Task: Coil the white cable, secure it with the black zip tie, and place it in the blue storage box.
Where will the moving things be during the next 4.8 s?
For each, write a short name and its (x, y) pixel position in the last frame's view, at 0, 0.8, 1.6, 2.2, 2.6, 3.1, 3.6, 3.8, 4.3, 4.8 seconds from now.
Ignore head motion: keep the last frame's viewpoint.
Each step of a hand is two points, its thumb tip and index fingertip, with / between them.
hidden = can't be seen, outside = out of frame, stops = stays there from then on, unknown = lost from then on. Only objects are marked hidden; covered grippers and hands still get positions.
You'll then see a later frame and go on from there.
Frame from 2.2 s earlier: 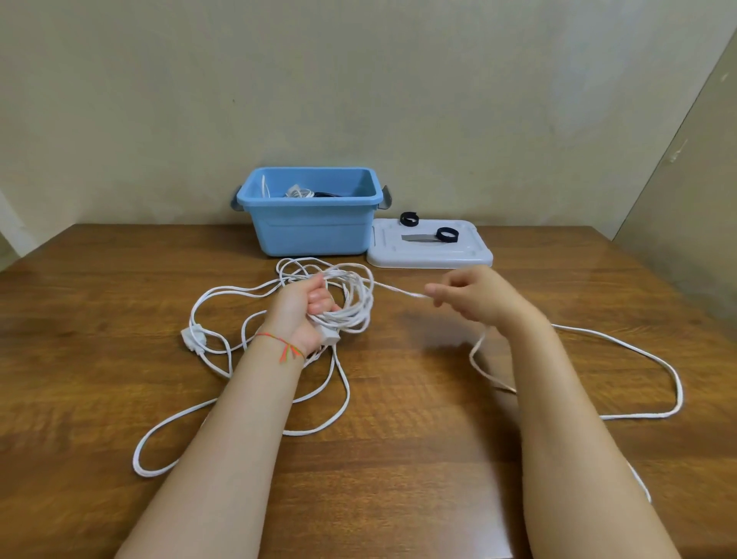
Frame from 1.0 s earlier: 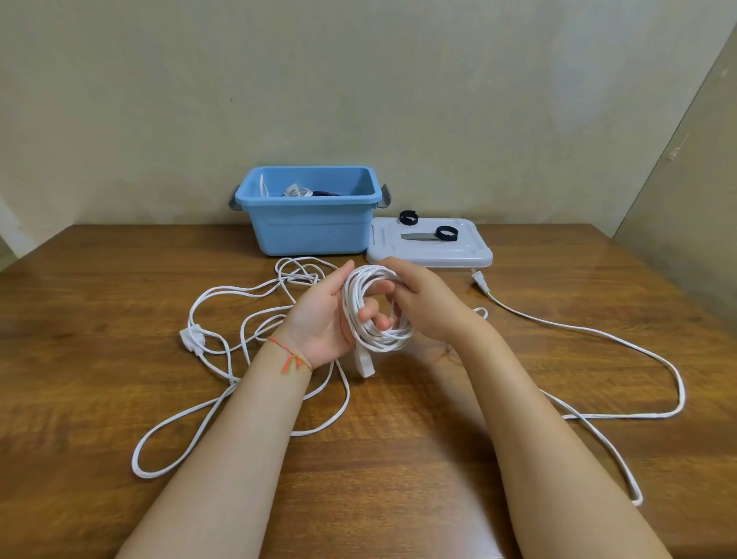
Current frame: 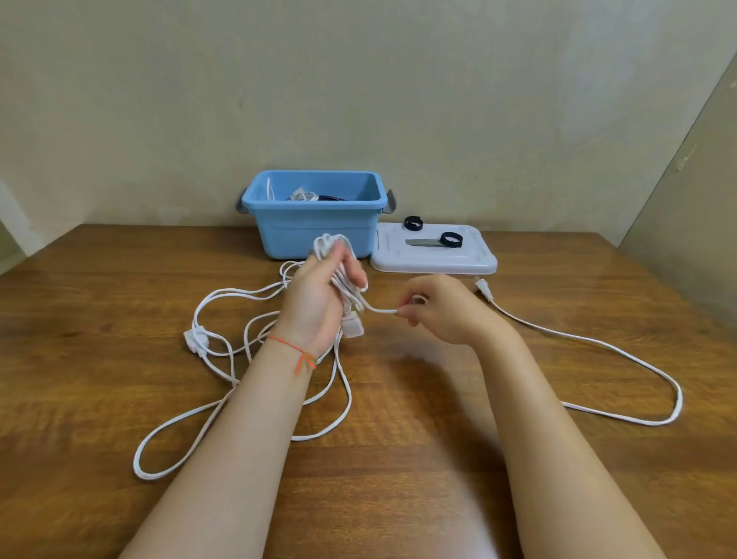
white extension cable: (343, 277) (374, 289) (382, 284) (391, 322) (403, 321) (359, 282) (397, 323) (405, 344) (378, 312) (387, 316)
left hand: (339, 245)/(354, 260) (405, 302)/(381, 316) (406, 298)/(388, 304) (392, 275)/(377, 290) (396, 266)/(389, 292) (346, 238)/(359, 257) (411, 266)/(399, 300) (423, 294)/(401, 312) (363, 255)/(359, 290) (389, 263)/(379, 295)
right hand: (402, 308)/(400, 312) (436, 297)/(437, 302) (478, 243)/(463, 260) (402, 279)/(406, 284) (407, 274)/(401, 281) (390, 334)/(387, 341) (390, 297)/(422, 300) (393, 290)/(423, 295) (422, 275)/(419, 294) (456, 248)/(444, 241)

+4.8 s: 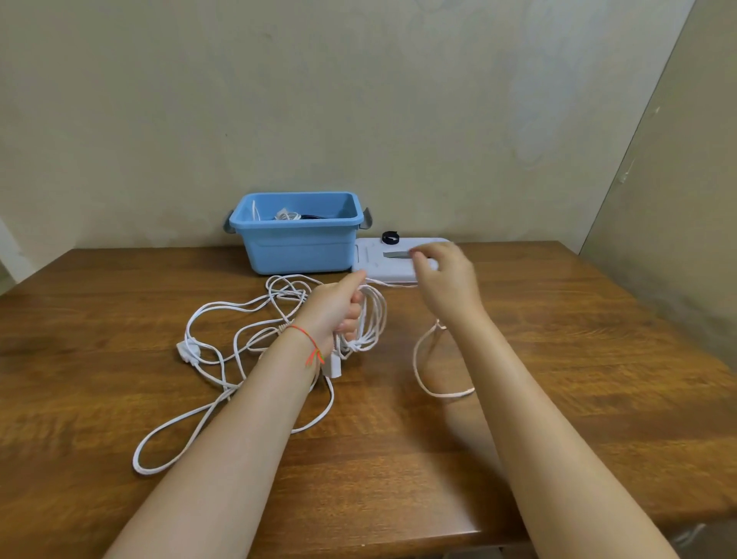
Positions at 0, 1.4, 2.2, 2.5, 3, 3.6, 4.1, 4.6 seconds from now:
white extension cable: (364, 319) (356, 292) (371, 325) (384, 325) (375, 309) (312, 262) (382, 310) (362, 281)
left hand: (364, 272)/(356, 300) (319, 257)/(330, 272) (372, 275)/(372, 311) (373, 266)/(369, 305) (347, 260)/(361, 291) (348, 249)/(354, 270) (369, 254)/(363, 290) (337, 238)/(330, 274)
right hand: (422, 256)/(412, 251) (386, 309)/(386, 327) (377, 285)/(379, 294) (380, 271)/(377, 280) (387, 273)/(376, 278) (364, 320)/(368, 328) (387, 258)/(385, 269) (392, 260)/(347, 294)

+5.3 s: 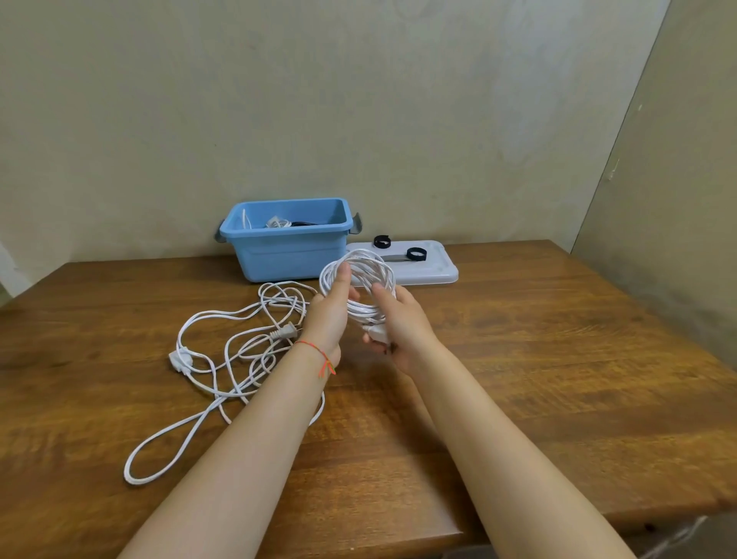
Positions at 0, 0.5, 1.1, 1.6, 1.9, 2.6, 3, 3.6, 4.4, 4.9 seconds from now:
white extension cable: (360, 286) (373, 310) (361, 329) (361, 317) (362, 317) (349, 342) (368, 338) (370, 343) (380, 317) (384, 293)
left hand: (354, 262)/(357, 292) (373, 327)/(369, 321) (385, 320)/(368, 321) (348, 278)/(353, 303) (352, 275)/(353, 301) (338, 272)/(341, 311) (369, 297)/(373, 309) (361, 305)/(360, 312) (375, 294)/(376, 296) (386, 265)/(385, 275)
right hand: (373, 284)/(365, 289) (378, 291)/(376, 316) (390, 292)/(384, 291) (401, 261)/(391, 269) (382, 258)/(380, 274) (340, 299)/(325, 285) (354, 308)/(362, 297) (365, 316)/(378, 309) (388, 287)/(391, 294) (412, 250)/(407, 251)

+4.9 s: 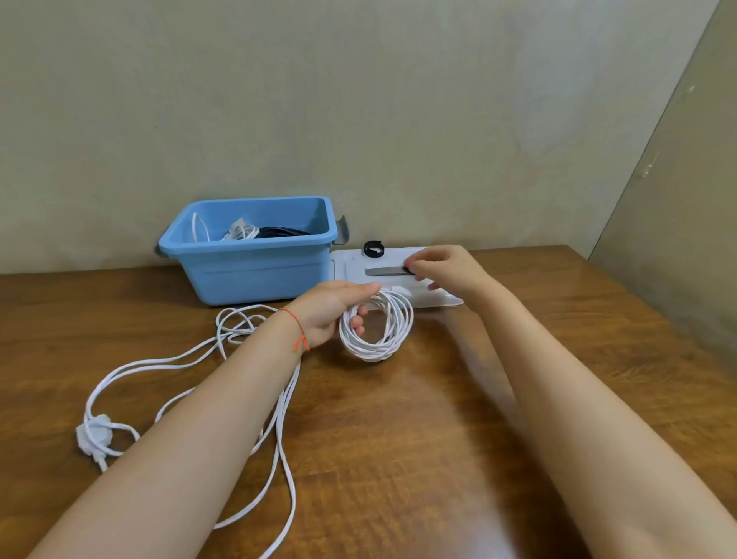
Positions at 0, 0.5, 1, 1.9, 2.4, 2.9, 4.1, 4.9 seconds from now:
white extension cable: (378, 325) (367, 323) (346, 388) (340, 414) (335, 428) (331, 406) (311, 422) (322, 408)
black cable tie strap: (409, 269) (399, 264) (351, 329) (340, 372) (353, 388) (375, 347) hidden (349, 383)
left hand: (381, 290)/(379, 301) (354, 288)/(356, 293) (326, 324)/(345, 333) (320, 339)/(335, 356) (338, 355)/(351, 364) (329, 357)/(333, 358) (315, 358)/(317, 366) (318, 356)/(324, 344)
right hand: (413, 268)/(407, 267) (403, 263)/(403, 270) (348, 336)/(343, 318) (349, 371)/(340, 369) (363, 370)/(357, 374) (414, 311)/(412, 313) (323, 400)/(315, 393) (342, 370)/(351, 362)

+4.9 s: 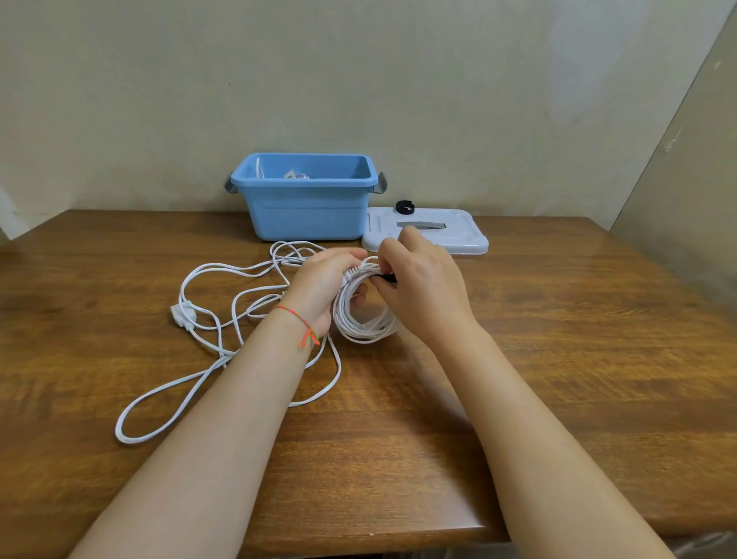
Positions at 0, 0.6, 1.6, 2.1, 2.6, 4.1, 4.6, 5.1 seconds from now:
white extension cable: (364, 304) (368, 308) (376, 308) (384, 309) (381, 307) (387, 310) stops
black cable tie strap: (389, 278) hidden (405, 278) (403, 267) (388, 234) (396, 244) (404, 254) (396, 279)
left hand: (363, 263)/(368, 255) (376, 260)/(372, 255) (381, 270)/(383, 262) (390, 270)/(394, 268) (387, 266)/(380, 268) (393, 281)/(384, 266) stops
right hand: (382, 276)/(391, 265) (390, 275)/(388, 265) (381, 282)/(397, 262) (407, 255)/(407, 254) (394, 251)/(425, 241) (394, 262)/(401, 262) (396, 267)/(409, 263) (396, 264)/(398, 271)

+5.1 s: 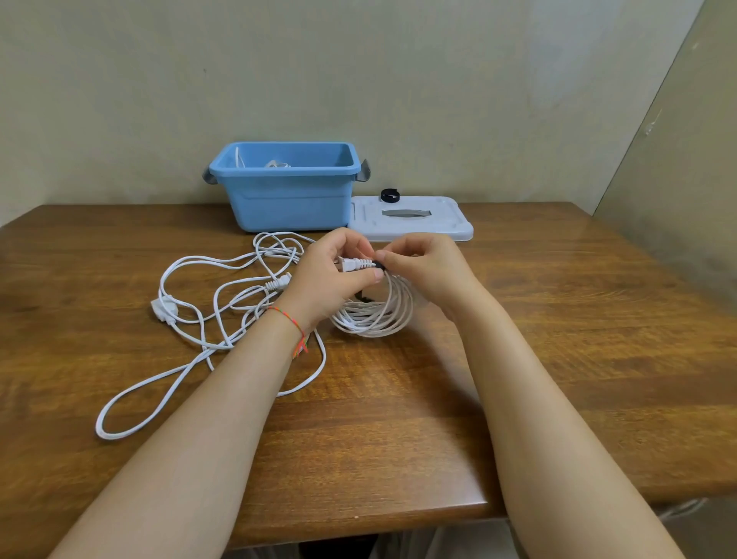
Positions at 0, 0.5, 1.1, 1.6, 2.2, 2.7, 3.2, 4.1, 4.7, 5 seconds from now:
white extension cable: (372, 301) (376, 303) (367, 295) (369, 295) (373, 298) (369, 301) (372, 265) (260, 123) (263, 170) (263, 155)
black cable tie strap: (379, 266) (393, 269) (372, 256) (373, 241) (378, 249) (377, 269) (383, 249) (275, 136) (266, 164) hidden
left hand: (380, 272)/(371, 255) (378, 271)/(380, 255) (368, 265)/(368, 256) (361, 263)/(369, 253) (383, 272)/(369, 243) (379, 272)/(362, 251) (359, 241)/(352, 220) (234, 158)/(224, 157) (256, 159)/(252, 163) (259, 157)/(257, 180)
right hand: (379, 251)/(381, 259) (372, 261)/(370, 279) (396, 245)/(383, 249) (371, 253)/(374, 247) (378, 249)/(389, 244) (377, 255)/(373, 278) (377, 249)/(364, 256) (273, 133)/(276, 127) (274, 162)/(270, 168) (305, 151)/(298, 156)

